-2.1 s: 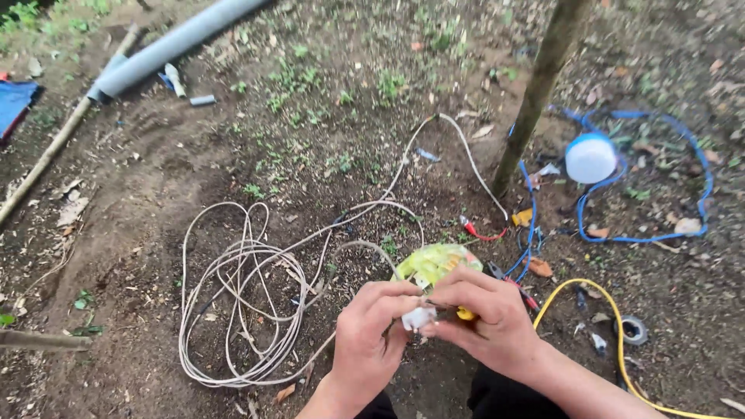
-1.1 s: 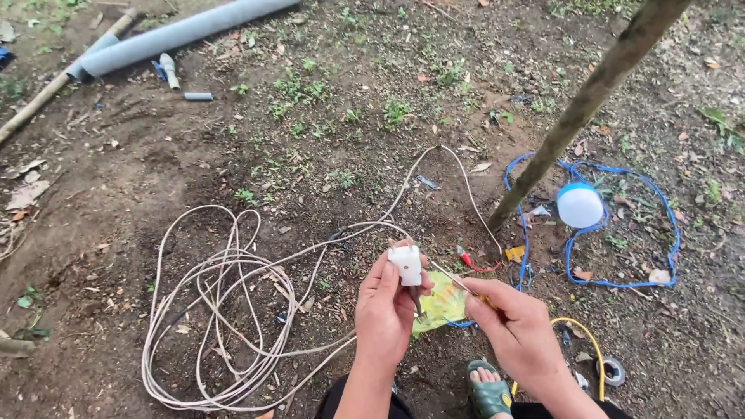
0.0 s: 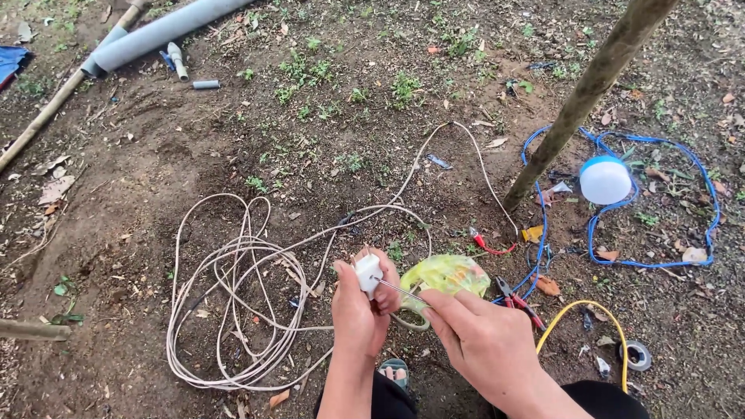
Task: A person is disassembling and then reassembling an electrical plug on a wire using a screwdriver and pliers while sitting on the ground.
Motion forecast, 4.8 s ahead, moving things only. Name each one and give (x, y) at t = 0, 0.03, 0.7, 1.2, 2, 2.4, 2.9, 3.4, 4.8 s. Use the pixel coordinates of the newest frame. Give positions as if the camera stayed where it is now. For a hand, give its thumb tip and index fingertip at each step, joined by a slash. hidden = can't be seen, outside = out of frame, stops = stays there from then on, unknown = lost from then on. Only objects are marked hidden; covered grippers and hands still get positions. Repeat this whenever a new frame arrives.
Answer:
white plug with beige cord: (368, 274) (368, 274) (371, 264) (365, 262) (353, 263) (366, 273) (407, 266) (437, 269) (461, 238)
yellow and red screwdriver: (417, 299) (417, 300) (435, 305) (381, 281) (384, 298) (412, 292) (479, 258) (483, 260) (491, 237)
left hand: (335, 257)/(388, 270) (337, 257)/(389, 271) (350, 249)/(387, 260) (349, 250)/(383, 260) (335, 255)/(373, 261) (334, 254)/(389, 274) (397, 262)/(414, 250) (426, 274)/(436, 251) (450, 285)/(456, 280)
right hand: (427, 311)/(421, 293) (427, 310)/(420, 293) (442, 312)/(404, 285) (416, 318)/(390, 283) (397, 310)/(372, 285) (428, 305)/(404, 285) (449, 271)/(445, 255) (445, 268)/(441, 252) (460, 249)/(458, 228)

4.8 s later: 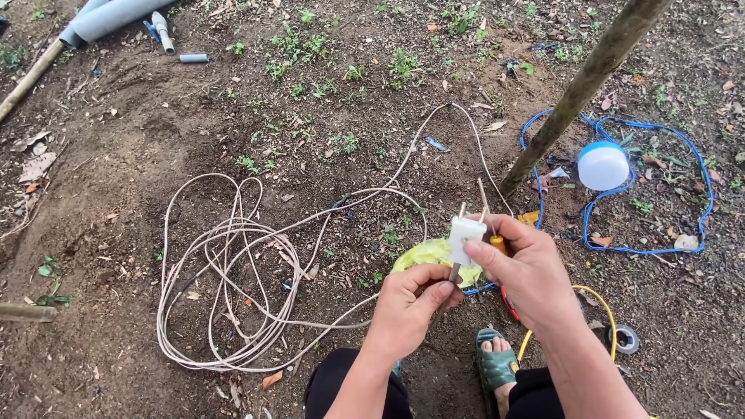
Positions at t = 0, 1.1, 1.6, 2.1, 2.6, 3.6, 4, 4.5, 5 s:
white plug with beige cord: (466, 239) (556, 187) (651, 190) (634, 179) (600, 168) (504, 145) (423, 117) (565, 135) (656, 128)
yellow and red screwdriver: (496, 240) (528, 248) (575, 238) (573, 241) (503, 257) (504, 270) (524, 256) (535, 267) (597, 247)
left hand: (452, 285)/(458, 281) (465, 291)/(463, 274) (443, 267)/(442, 259) (460, 304)/(469, 309) (457, 281)/(464, 281) (464, 291)/(473, 292) (451, 281)/(457, 276) (479, 295)/(479, 291) (447, 282)/(444, 276)
right hand: (464, 250)/(464, 229) (504, 221)/(510, 203) (578, 196)/(598, 182) (572, 198)/(582, 181) (509, 211)/(500, 208) (485, 224)/(465, 219) (520, 209)/(502, 195) (576, 193)/(552, 184) (636, 173)/(617, 169)

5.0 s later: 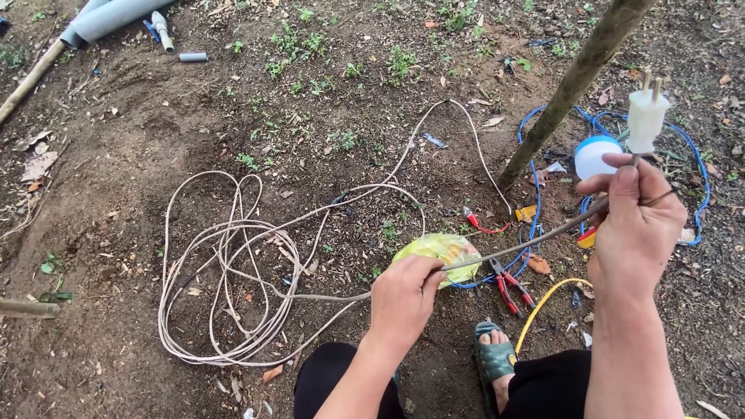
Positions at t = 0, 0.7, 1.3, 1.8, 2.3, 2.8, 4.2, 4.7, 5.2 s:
white plug with beige cord: (646, 118) (696, 133) (728, 126) (572, 148) (600, 165) (534, 167) (501, 230) (494, 230) (492, 226)
yellow and red screwdriver: (590, 236) (579, 223) (584, 224) (517, 246) (535, 250) (531, 290) (546, 260) (562, 251) (563, 248)
left hand: (443, 274)/(441, 267) (451, 273)/(448, 270) (499, 340)/(504, 353) (497, 292)/(511, 287) (473, 265)/(476, 252) (499, 310)/(507, 316) (385, 261)/(395, 248) (362, 268)/(369, 251) (379, 286)/(382, 265)
right hand: (627, 163)/(609, 159) (656, 172)/(638, 163) (689, 167)/(677, 159) (545, 193)/(532, 193) (554, 190)/(540, 189) (539, 200)/(528, 212) (563, 191)/(559, 184) (608, 177)/(602, 171) (623, 173)/(618, 168)

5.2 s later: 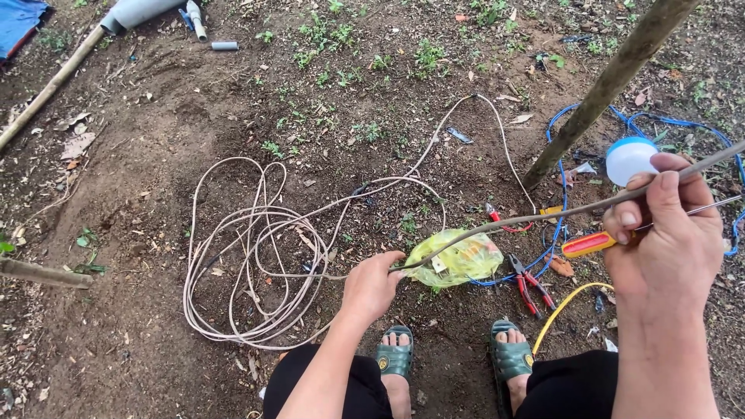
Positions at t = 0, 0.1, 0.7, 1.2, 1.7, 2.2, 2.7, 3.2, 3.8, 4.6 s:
white plug with beige cord: (518, 219) (518, 219) (525, 213) (712, 246) (586, 196) (626, 214) (505, 212) (721, 221) (469, 232) (526, 304)
yellow and red screwdriver: (591, 243) (591, 244) (598, 241) (561, 248) (531, 276) (525, 274) (568, 249) (587, 250) (588, 244) (586, 257)
left hand: (398, 275)/(402, 254) (395, 275)/(398, 254) (414, 260)/(417, 258) (391, 248)/(396, 243) (414, 267)/(416, 265) (424, 276)/(427, 283) (377, 252)/(378, 243) (435, 329)/(435, 337) (328, 282)/(326, 272) (328, 387)/(329, 394)
right hand: (661, 168)/(656, 163) (662, 168)/(657, 164) (677, 172)/(679, 168) (622, 171)/(620, 179) (522, 203)/(513, 208) (536, 199)/(523, 197) (633, 170)/(611, 172) (662, 166)/(638, 170) (668, 167)/(650, 166) (641, 167)/(624, 175)

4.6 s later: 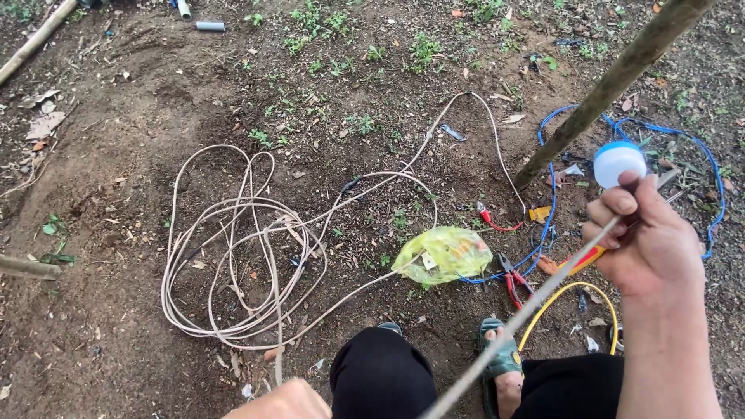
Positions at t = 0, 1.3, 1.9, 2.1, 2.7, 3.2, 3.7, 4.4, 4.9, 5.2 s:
white plug with beige cord: (530, 306) (427, 250) (618, 212) (609, 211) (660, 214) (522, 178) (452, 269) (437, 248) (466, 326) (521, 388)
yellow and red screwdriver: (584, 258) (564, 264) (527, 273) (522, 275) (523, 280) (506, 285) (540, 280) hidden hidden hidden
left hand: (325, 390)/(324, 396) (250, 319)/(250, 309) (347, 297)/(352, 288) (361, 282)/(366, 270) (383, 332)/(388, 340) (427, 296)/(428, 293) (407, 303)/(400, 300) (383, 308)/(373, 310) (341, 295)/(341, 302) (317, 293)/(325, 304)
right hand: (643, 171)/(627, 178) (598, 186)/(595, 181) (543, 204)/(544, 198) (537, 204)/(534, 201) (538, 200)/(529, 194) (522, 201)/(501, 204) (496, 208)/(482, 229) (452, 231)/(453, 235) (453, 322)/(445, 324) (473, 332)/(423, 359)

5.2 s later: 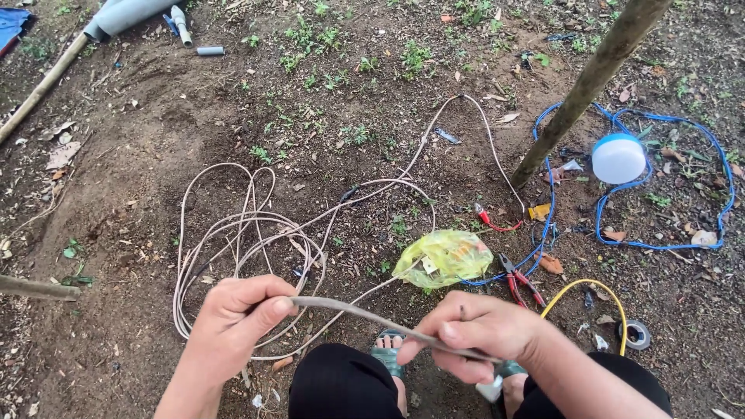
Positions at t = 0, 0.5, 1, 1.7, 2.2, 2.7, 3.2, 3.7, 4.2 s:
white plug with beige cord: (490, 388) (341, 347) (537, 228) (609, 288) (604, 342) (552, 261) (393, 318) (567, 273) (507, 233)
yellow and red screwdriver: hidden hidden (498, 298) (495, 298) (495, 291) (510, 292) (523, 292) (534, 292) hidden
left hand: (293, 303)/(304, 313) (285, 325)/(290, 331) (309, 339)/(299, 358) (339, 300)/(338, 320) (340, 310)/(343, 328) (344, 347)/(343, 356) (359, 318)/(364, 320) (347, 325)/(350, 341) (387, 335)/(384, 360)
right hand: (441, 334)/(400, 363) (398, 385)/(403, 403) (409, 321)/(425, 325) (411, 324)/(417, 323) (412, 310)/(421, 316) (415, 323)/(428, 319) (430, 326)/(430, 341) (460, 272)/(454, 280) (476, 253)/(456, 249)

